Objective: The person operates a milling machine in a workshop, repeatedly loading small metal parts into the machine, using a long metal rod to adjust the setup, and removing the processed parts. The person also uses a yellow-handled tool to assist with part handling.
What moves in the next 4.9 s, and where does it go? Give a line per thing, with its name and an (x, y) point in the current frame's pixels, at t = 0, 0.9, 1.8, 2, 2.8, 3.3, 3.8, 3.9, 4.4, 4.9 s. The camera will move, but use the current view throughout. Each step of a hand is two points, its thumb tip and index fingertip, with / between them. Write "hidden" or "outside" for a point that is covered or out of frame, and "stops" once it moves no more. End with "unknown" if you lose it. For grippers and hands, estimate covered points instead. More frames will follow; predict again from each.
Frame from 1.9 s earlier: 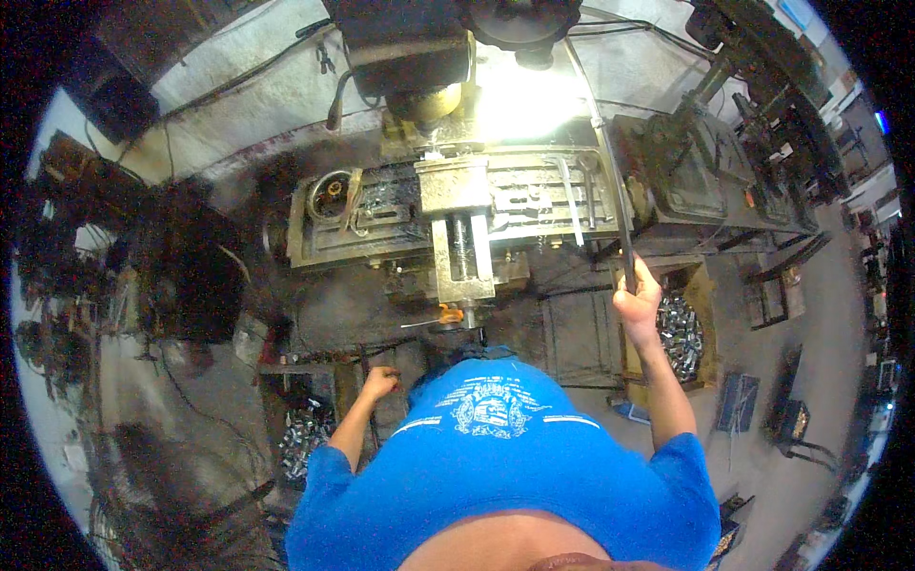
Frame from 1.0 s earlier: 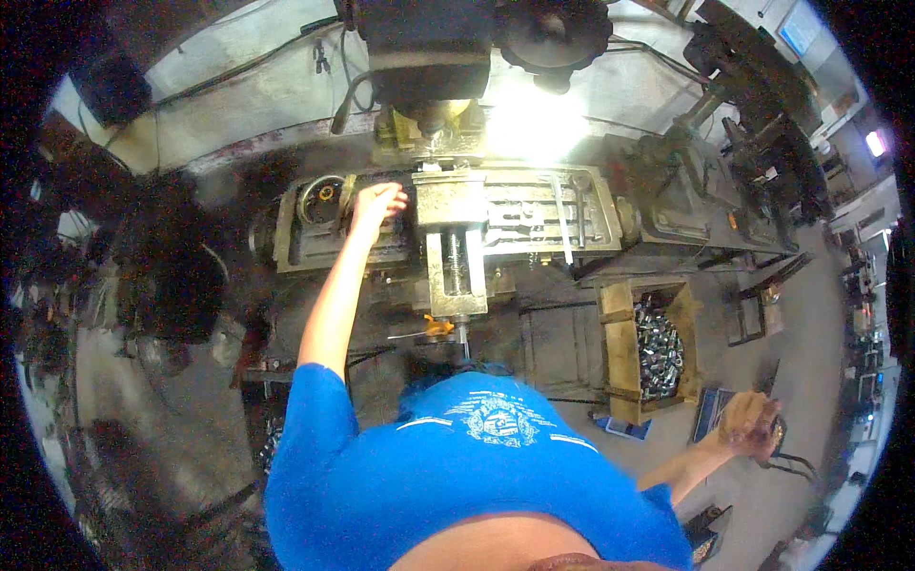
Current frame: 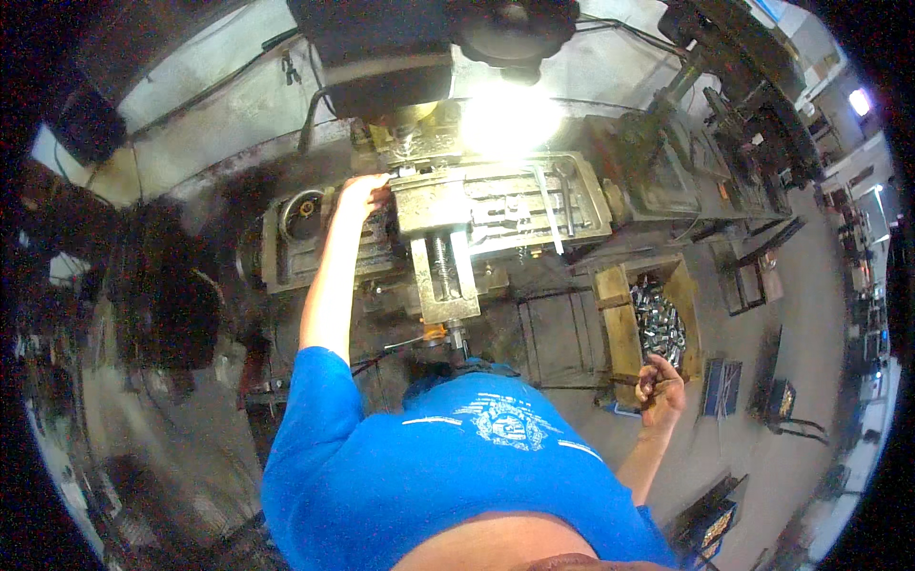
small shiny metal part: (393, 178) (424, 244) (531, 324) (542, 328) (556, 318) (558, 318) (638, 313) hidden hidden hidden
left hand: (384, 173)/(385, 178) (406, 247)/(409, 240) (499, 297)/(497, 291) (509, 311)/(508, 302) (501, 334)/(506, 321) (490, 337)/(495, 324) (374, 360)/(375, 347) (336, 384)/(335, 373) (295, 437)/(292, 433) (305, 421)/(296, 423)
right hand: (675, 381)/(655, 355) (565, 356)/(552, 321) (534, 368)/(518, 345) (544, 369)/(529, 346) (562, 358)/(547, 338) (567, 354)/(551, 334) (637, 328)/(632, 318) (661, 318)/(661, 322) (632, 283)/(633, 271) (614, 314)/(611, 296)

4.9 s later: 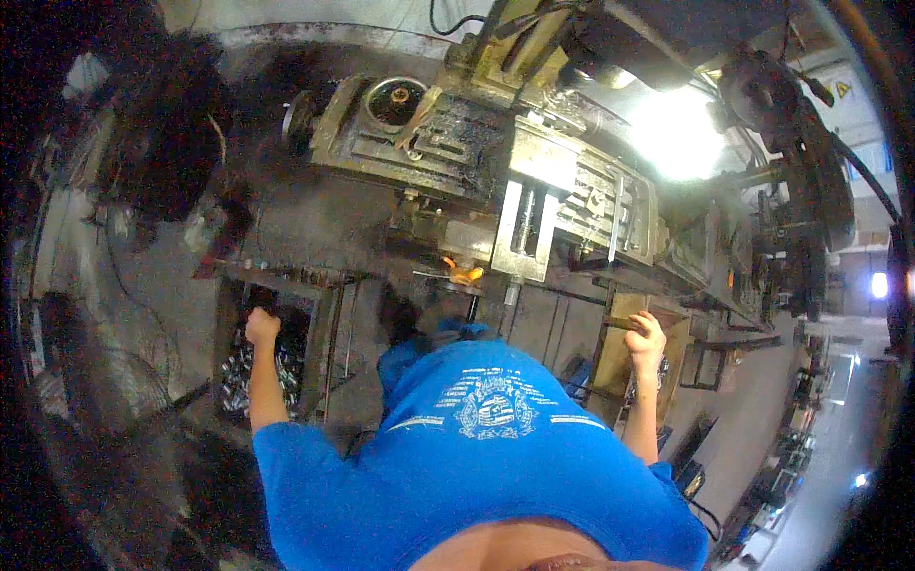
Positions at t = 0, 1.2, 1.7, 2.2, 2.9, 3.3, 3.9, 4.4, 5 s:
small shiny metal part: hidden (506, 292) (549, 275) (497, 134) (510, 114) (512, 112) (520, 114) (528, 119) (533, 118)
left hand: (276, 318)/(264, 316) (501, 273)/(498, 270) (531, 270)/(531, 265) (482, 132)/(481, 130) (505, 109)/(504, 116) (505, 105)/(501, 117) (509, 110)/(506, 121) (513, 116)/(503, 126) (408, 140)/(398, 117)
right hand: (633, 333)/(636, 317) (526, 295)/(501, 286) (557, 296)/(539, 282) (601, 307)/(599, 271) (585, 361)/(588, 335) (580, 362)/(582, 335) (573, 363)/(575, 339) (576, 360)/(579, 336) (575, 343)/(577, 321)

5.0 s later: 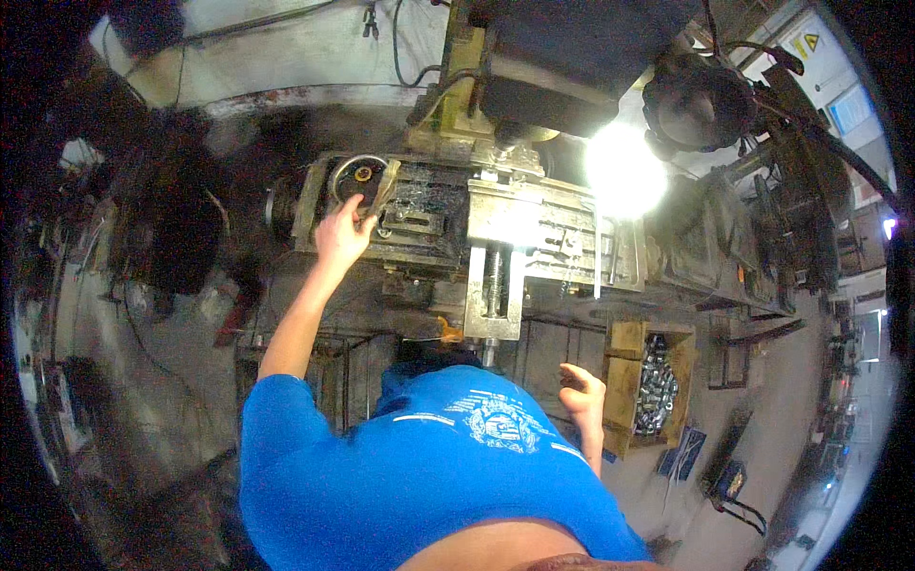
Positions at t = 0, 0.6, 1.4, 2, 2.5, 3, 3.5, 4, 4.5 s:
long metal feed lever with black grip: (844, 150) (844, 150) (844, 150) (844, 150) (857, 237) (855, 304) (727, 276) (712, 270) (698, 263)
brush with yellowish handle: (383, 191) (436, 183) (381, 174) (381, 184) stops
left hand: (374, 219)/(361, 197) (410, 200)/(415, 193) (366, 196)/(364, 188) (420, 205)/(426, 184) (457, 198)/(467, 170) (462, 194)/(473, 173) (463, 196)/(474, 171) (457, 194)/(469, 171) (381, 347)/(386, 334)
right hand: (565, 390)/(565, 367) (570, 384)/(570, 360) (574, 384)/(574, 362) (602, 371)/(602, 342) unknown

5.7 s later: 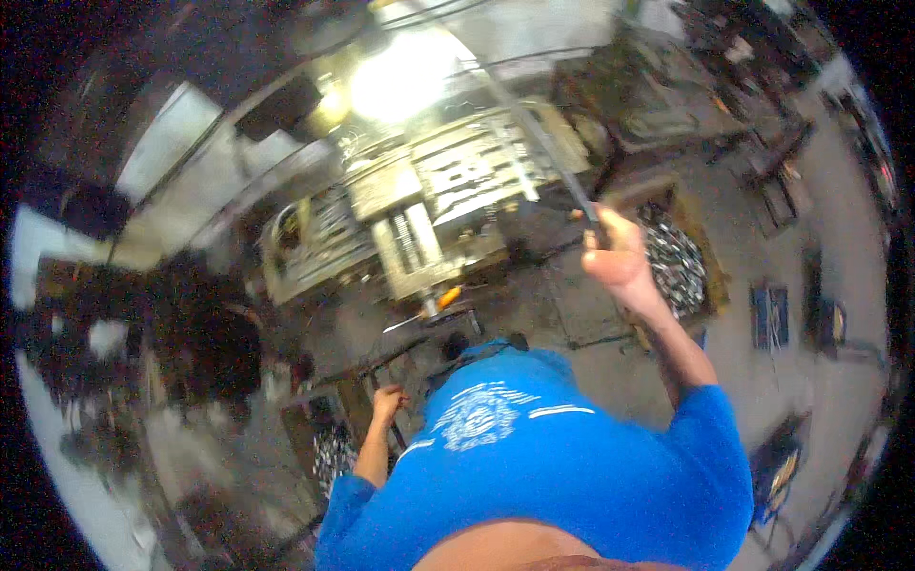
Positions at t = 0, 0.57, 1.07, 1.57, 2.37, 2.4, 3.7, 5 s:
long metal feed lever with black grip: (523, 117) (522, 104) (509, 103) (486, 89) hidden hidden hidden hidden
small shiny metal part: (350, 169) (350, 169) (350, 169) (350, 169) (353, 168) (352, 169) (457, 269) hidden
left hand: (401, 396)/(401, 387) (411, 409)/(413, 399) (406, 411)/(404, 401) (372, 334)/(374, 325) (352, 169)/(353, 177) (352, 169)/(353, 176) (449, 282)/(462, 277) (328, 439)/(323, 438)
right hand: (585, 251)/(578, 215) (585, 248)/(577, 214) (566, 236)/(562, 212) (530, 199)/(533, 188) (707, 321)/(687, 280) (703, 320)/(683, 280) (486, 325)/(465, 286) (611, 216)/(607, 202)

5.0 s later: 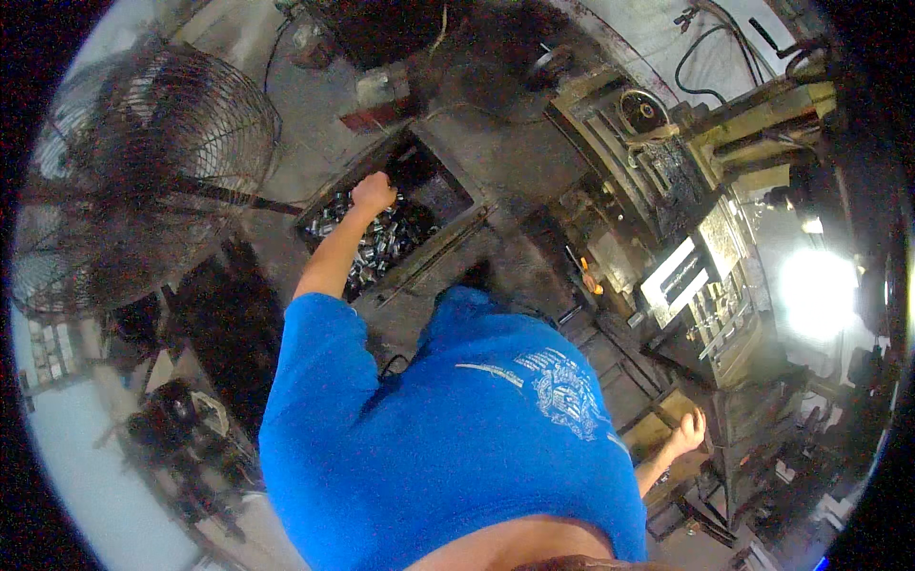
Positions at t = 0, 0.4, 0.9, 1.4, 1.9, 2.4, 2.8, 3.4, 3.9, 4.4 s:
small shiny metal part: hidden hidden (462, 181) (658, 326) (672, 312) (703, 184) (711, 194) stops
left hand: (389, 190)/(385, 182) (402, 207)/(403, 198) (469, 167)/(468, 163) (657, 324)/(659, 316) (667, 307)/(668, 302) (701, 178)/(701, 176) (710, 193)/(711, 190) (708, 188)/(707, 189) stops
right hand: (688, 417)/(696, 410) (675, 409)/(683, 402) (672, 416)/(683, 395) (637, 364)/(654, 338) (651, 358)/(669, 331) (680, 382)/(694, 362) (660, 399)/(675, 383) (647, 403)/(663, 388) stops

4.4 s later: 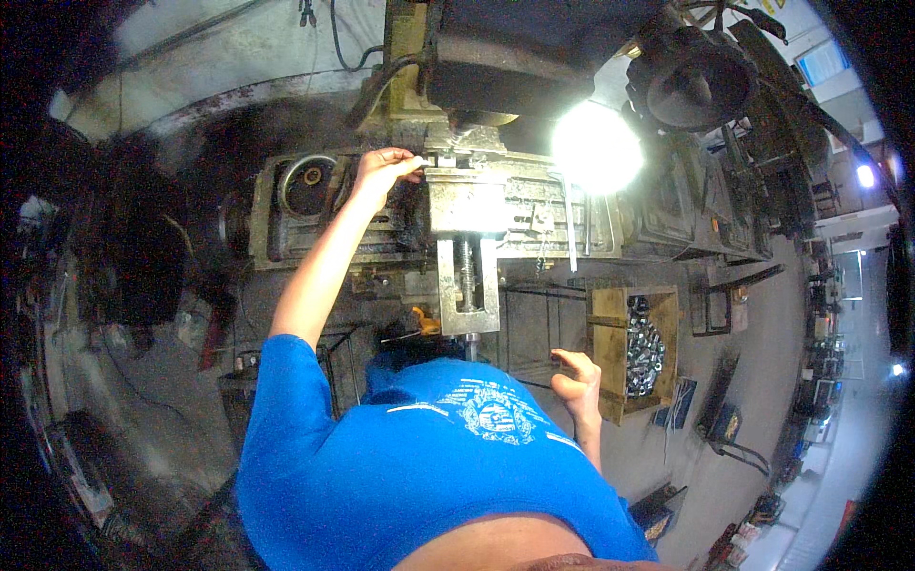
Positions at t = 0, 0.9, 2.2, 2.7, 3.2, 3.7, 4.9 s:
left hand: (415, 156)/(418, 158) (412, 157)/(416, 157) (415, 157)/(417, 160) (415, 158)/(416, 161) (422, 155)/(421, 158) (424, 161)/(423, 165) (403, 188)/(413, 152)

